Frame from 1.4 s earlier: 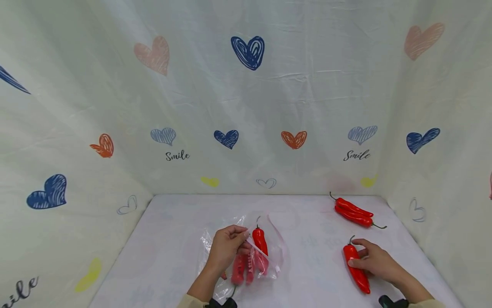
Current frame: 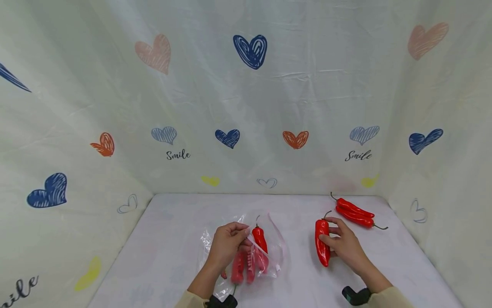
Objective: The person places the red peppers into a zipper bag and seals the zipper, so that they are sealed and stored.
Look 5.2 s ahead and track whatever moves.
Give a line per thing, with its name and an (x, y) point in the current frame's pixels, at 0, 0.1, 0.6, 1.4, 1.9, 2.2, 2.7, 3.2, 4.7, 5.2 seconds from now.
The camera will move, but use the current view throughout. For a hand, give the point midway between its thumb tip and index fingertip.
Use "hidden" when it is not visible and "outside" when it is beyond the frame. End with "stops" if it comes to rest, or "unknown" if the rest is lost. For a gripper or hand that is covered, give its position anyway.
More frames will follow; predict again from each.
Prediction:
clear zipper bag with red peppers: (244, 254) (243, 254) (243, 252) (246, 251) (251, 250) (251, 251) (249, 253) (251, 251) (258, 248) (259, 248)
red pepper: (323, 241) (320, 240) (308, 241) (283, 251) (274, 241) (265, 242) (258, 247) (260, 246) hidden hidden
left hand: (248, 232) (247, 231) (247, 229) (254, 229) (265, 231) (262, 225) (249, 222) (250, 225) stops
right hand: (322, 231) (319, 230) (304, 230) (272, 239) (266, 226) (262, 229) (261, 236) (271, 228) (349, 205) (356, 214)

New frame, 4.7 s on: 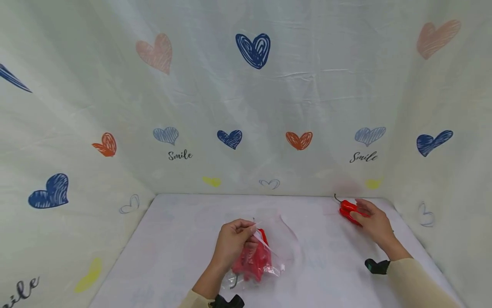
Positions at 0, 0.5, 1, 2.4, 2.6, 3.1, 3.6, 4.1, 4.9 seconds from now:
red pepper: (357, 219) (357, 220) (350, 223) (329, 222) (327, 222) (322, 225) (310, 231) (297, 244) (280, 236)
left hand: (254, 229) (254, 230) (254, 230) (254, 230) (254, 230) (255, 229) (256, 229) (257, 229) (266, 236)
right hand: (354, 207) (361, 216) (354, 220) (328, 218) (326, 218) (320, 220) (306, 226) (291, 239) (277, 230)

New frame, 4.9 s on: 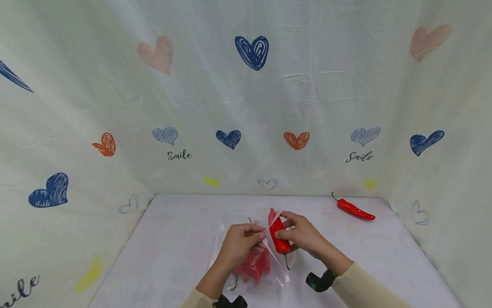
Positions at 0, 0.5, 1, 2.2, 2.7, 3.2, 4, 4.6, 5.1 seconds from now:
red pepper: (278, 233) (272, 231) (269, 238) stops
red pepper: (354, 210) (354, 210) (354, 210) (354, 210) (354, 210) (354, 210) (351, 206) (345, 214) (337, 225)
left hand: (265, 234) (257, 226) (255, 225) (256, 227) (255, 228) stops
right hand: (275, 228) (269, 228) (271, 229) (311, 206) (329, 200) (343, 197) (349, 200) (348, 209) (335, 219)

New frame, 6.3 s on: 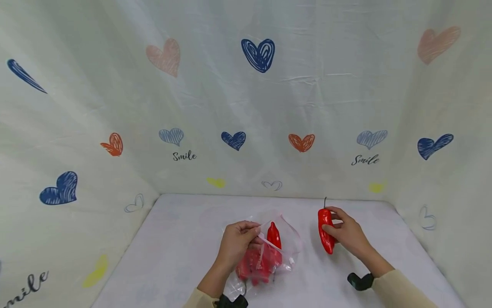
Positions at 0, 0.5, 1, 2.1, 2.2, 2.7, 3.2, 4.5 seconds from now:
red pepper: (326, 231) (316, 237) (303, 249) (279, 242) (277, 241) (270, 248) hidden hidden
left hand: (259, 230) (260, 230) (263, 230) (266, 234) (266, 234) (263, 234) (273, 239) (305, 305)
right hand: (325, 221) (311, 225) (294, 239) (273, 238) (273, 239) (288, 231) (289, 225) (289, 215)

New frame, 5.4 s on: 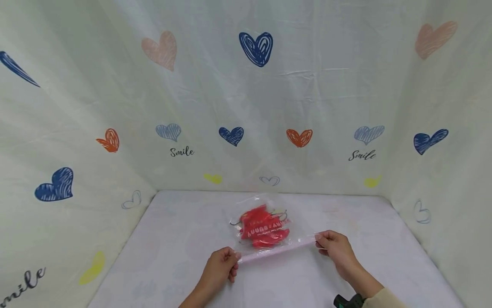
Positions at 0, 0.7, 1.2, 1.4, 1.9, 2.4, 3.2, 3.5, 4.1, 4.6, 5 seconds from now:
right hand: (315, 240) (311, 256) (313, 255) (313, 254) (315, 252) (315, 248) (243, 256) (237, 256) (242, 255) stops

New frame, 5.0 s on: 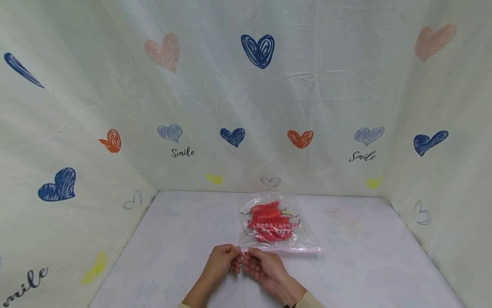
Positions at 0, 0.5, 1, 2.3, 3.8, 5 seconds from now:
left hand: (240, 255) (239, 254) (237, 253) (236, 252) (234, 249) (232, 249)
right hand: (245, 253) (249, 252) (254, 252) (264, 250) (284, 251) (307, 252)

